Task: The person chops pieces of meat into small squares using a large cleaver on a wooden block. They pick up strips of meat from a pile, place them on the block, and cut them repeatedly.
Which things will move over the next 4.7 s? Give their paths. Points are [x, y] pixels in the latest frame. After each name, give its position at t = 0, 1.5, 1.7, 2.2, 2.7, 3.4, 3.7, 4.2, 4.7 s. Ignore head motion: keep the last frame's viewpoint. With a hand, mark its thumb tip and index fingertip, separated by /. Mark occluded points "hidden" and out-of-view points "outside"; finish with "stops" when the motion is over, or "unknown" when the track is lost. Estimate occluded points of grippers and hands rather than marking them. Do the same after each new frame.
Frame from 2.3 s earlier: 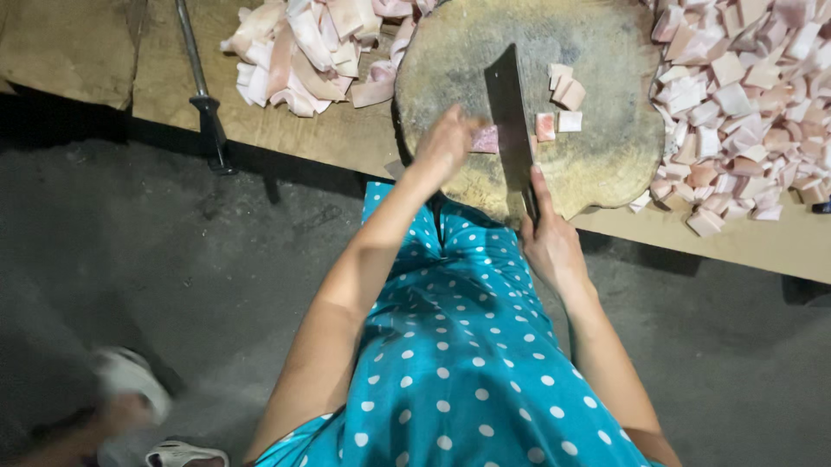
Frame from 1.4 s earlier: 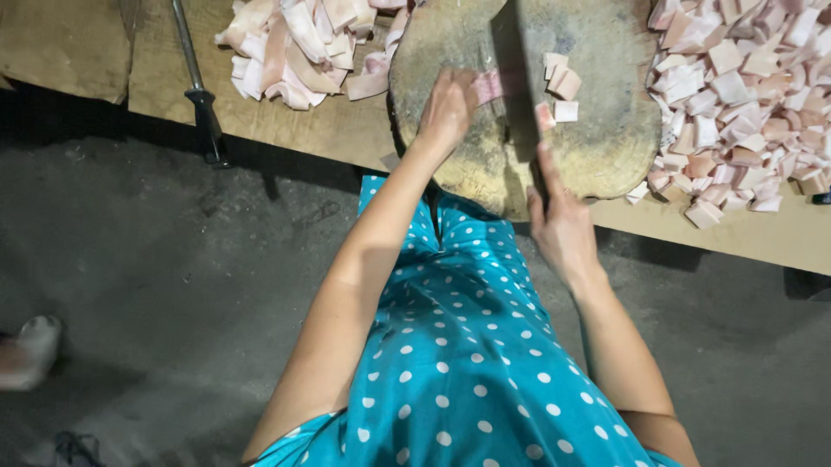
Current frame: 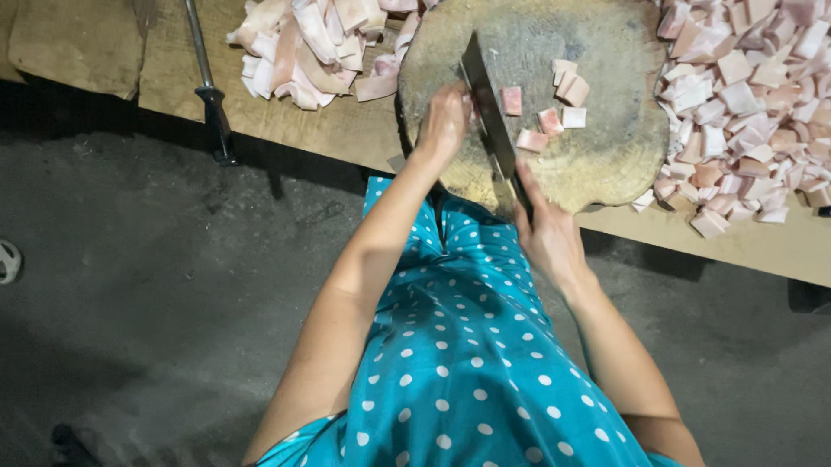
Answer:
large steel cleaver: [491, 110] [537, 71] [510, 94] [472, 106] [484, 60] [476, 101] [531, 93] [553, 83] [516, 96]
pink meat strip: [467, 104] [486, 103] [471, 96] [448, 101] [445, 111] hidden hidden hidden hidden
pale pink meat strip: [377, 84] [377, 84] [377, 84] [377, 84] [377, 84] [383, 78] [382, 92] [481, 104] [454, 116]
small bunch of meat squares: [556, 101] [556, 101] [556, 101] [556, 101] [556, 101] [556, 101] [545, 97] [582, 101] [573, 100]
left hand: [468, 97]/[469, 100] [476, 107]/[471, 96] [462, 98]/[461, 92] [452, 103]/[449, 90] [445, 115]/[448, 112] [369, 86]/[371, 61] [386, 106]/[384, 98] [449, 117]/[475, 89] [491, 116]/[492, 95]
right hand: [516, 205]/[525, 157] [543, 164]/[571, 124] [533, 201]/[549, 154] [498, 211]/[507, 159] [504, 149]/[519, 96] [503, 195]/[516, 150] [544, 188]/[566, 144] [553, 179]/[582, 132] [528, 207]/[543, 162]

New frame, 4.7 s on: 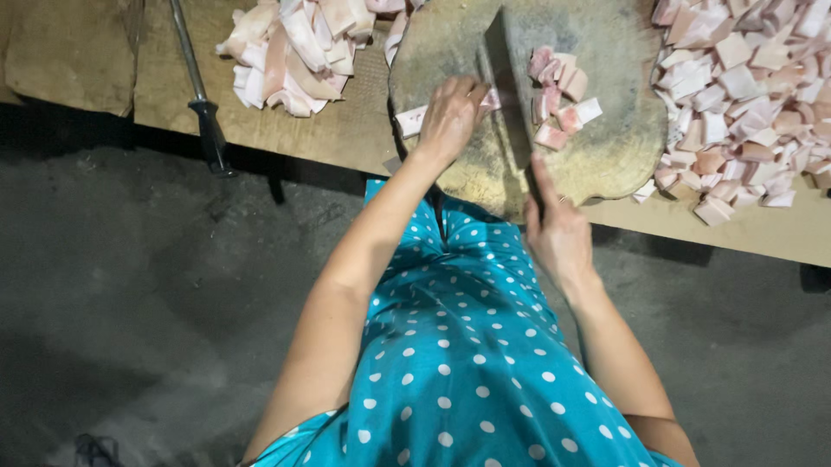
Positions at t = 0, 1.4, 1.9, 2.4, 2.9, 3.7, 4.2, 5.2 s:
large steel cleaver: [510, 88] [509, 82] [495, 98] [515, 55] [499, 108] [483, 49] [521, 75] [509, 80]
pale pink meat strip: [448, 112] [477, 102] [470, 110] [468, 114] [473, 103] [470, 116] [467, 86] [480, 75]
left hand: [488, 110]/[488, 88] [475, 103]/[475, 86] [475, 105]/[481, 98] [451, 120]/[477, 91] [473, 92]/[469, 88] [463, 106]/[476, 94] [458, 95]/[464, 66] [465, 74]/[471, 67]
right hand: [528, 201]/[541, 154] [525, 191]/[543, 144] [518, 205]/[530, 148] [531, 133]/[548, 75] [524, 206]/[537, 158] [507, 135]/[520, 76] [546, 165]/[558, 113] [530, 182]/[542, 132]

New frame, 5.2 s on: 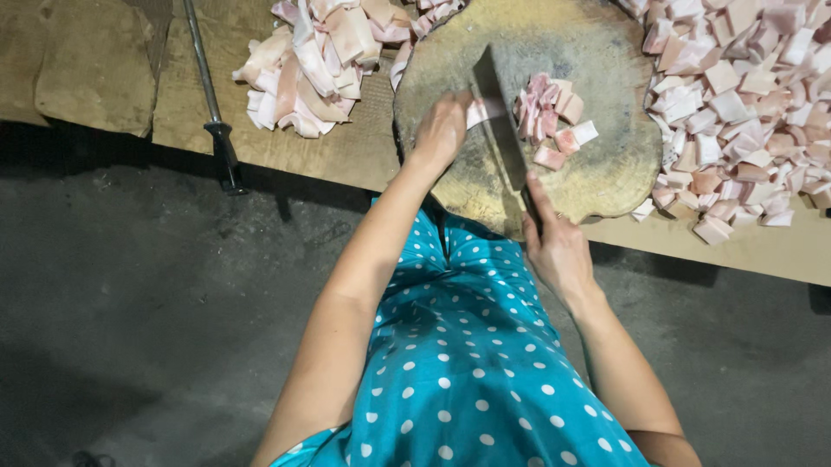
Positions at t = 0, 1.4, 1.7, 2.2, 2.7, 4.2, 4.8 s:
large steel cleaver: [503, 119] [489, 149] [467, 101] [500, 69] [553, 44] [511, 98] [483, 95]
pale pink meat strip: [475, 113] [456, 125] [460, 129] [456, 123] hidden hidden hidden
short pale meat strip: [352, 35] [352, 35] [352, 35] [352, 35] [352, 35] [480, 104] [467, 118]
left hand: [462, 107]/[468, 101] [454, 112]/[459, 106] [455, 119]/[459, 114] [450, 122]/[451, 112] [447, 77]/[455, 46] [470, 106]/[472, 96] [467, 110]/[476, 101]
right hand: [524, 218]/[535, 171] [517, 242]/[524, 193] [503, 206]/[502, 148] [529, 143]/[545, 90] [554, 165]/[583, 116] [522, 202]/[540, 158] [506, 197]/[518, 142]

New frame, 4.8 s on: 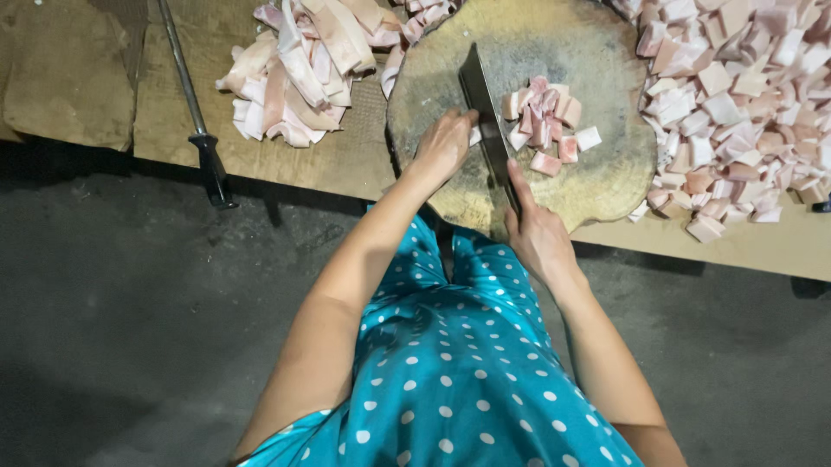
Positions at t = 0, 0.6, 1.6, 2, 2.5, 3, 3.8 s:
large steel cleaver: [486, 114] [500, 98] [478, 108] [484, 86] [459, 86] [495, 67] [510, 89]
long fatty meat strip: [345, 35] [345, 35] [345, 35] [345, 35] outside outside [434, 101]
small bunch of meat squares: [547, 121] [547, 121] [547, 121] [547, 121] [547, 121] [546, 103] [548, 109]
left hand: [467, 127]/[475, 117] [448, 136]/[454, 121] [463, 137]/[467, 129] [452, 133]/[457, 117] [359, 12]/outside [353, 5]/outside [445, 142]/[434, 120]
right hand: [508, 213]/[520, 160] [518, 192]/[534, 141] [505, 210]/[515, 157] [508, 178]/[522, 128] [490, 175]/[500, 127] [510, 172]/[527, 113] [524, 174]/[542, 128]

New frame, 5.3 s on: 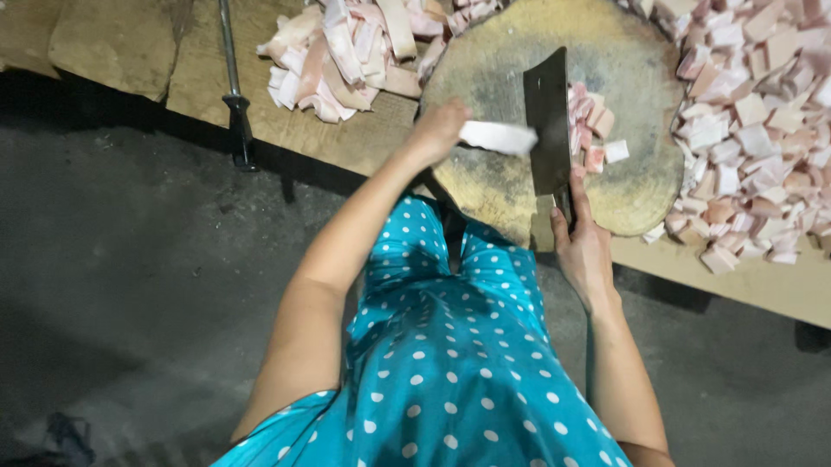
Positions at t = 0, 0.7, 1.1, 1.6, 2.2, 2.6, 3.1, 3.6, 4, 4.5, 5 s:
large steel cleaver: [548, 125] [532, 143] [525, 109] [552, 85] [527, 126] [526, 81] [539, 83] [526, 105] [522, 44] [544, 34] [518, 102]
long fatty meat strip: [493, 136] [474, 129] [476, 145] [486, 131] [479, 132] [484, 134] [496, 119] [492, 114] [496, 113] [501, 107] [494, 111]
left hand: [473, 117]/[469, 123] [503, 121]/[505, 115] [508, 148]/[510, 128] [485, 143]/[493, 113] [497, 123]/[504, 114] [497, 128]/[506, 120] [494, 132]/[496, 109] [496, 115]/[506, 106] [500, 117]/[506, 108] [488, 122]/[493, 103] [498, 112]/[500, 108]
right hand: [553, 209]/[579, 165] [539, 241]/[557, 198] [536, 217]/[553, 167] [555, 173]/[582, 127] [534, 226]/[555, 178] [537, 166]/[557, 116] [546, 184]/[566, 137] [535, 204]/[557, 155] [530, 135]/[553, 86] [553, 141]/[577, 90] [532, 202]/[549, 152]

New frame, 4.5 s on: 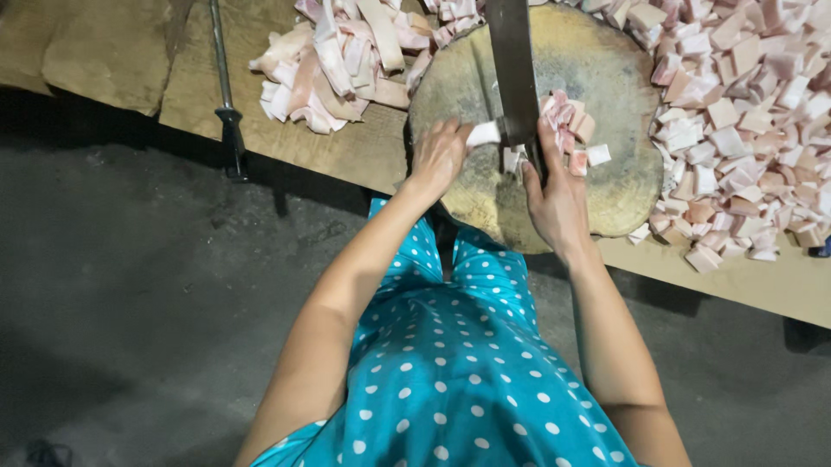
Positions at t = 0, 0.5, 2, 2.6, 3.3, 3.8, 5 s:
large steel cleaver: [513, 67] [492, 130] [474, 133] [456, 50] [456, 118] [516, 79] [521, 119]
long fatty meat strip: [475, 135] [470, 138] [454, 134] [465, 137] hidden hidden hidden
fatty meat strip with tan skin: [383, 35] [383, 35] [383, 35] [383, 35] [383, 35] outside [451, 130]
small bunch of meat squares: [565, 131] [565, 131] [565, 131] [565, 131] [565, 131] [555, 88] [561, 122]
left hand: [467, 147]/[471, 129] [477, 137]/[478, 133] [457, 132]/[456, 137] [464, 144]/[464, 138] [372, 45]/[365, 28] [384, 20]/[369, 11] [478, 141]/[479, 112]
right hand: [527, 167]/[547, 119] [511, 225]/[524, 177] [496, 224]/[506, 175] [483, 139]/[498, 87] [488, 204]/[497, 165] [523, 173]/[543, 133] [529, 205]/[550, 162]

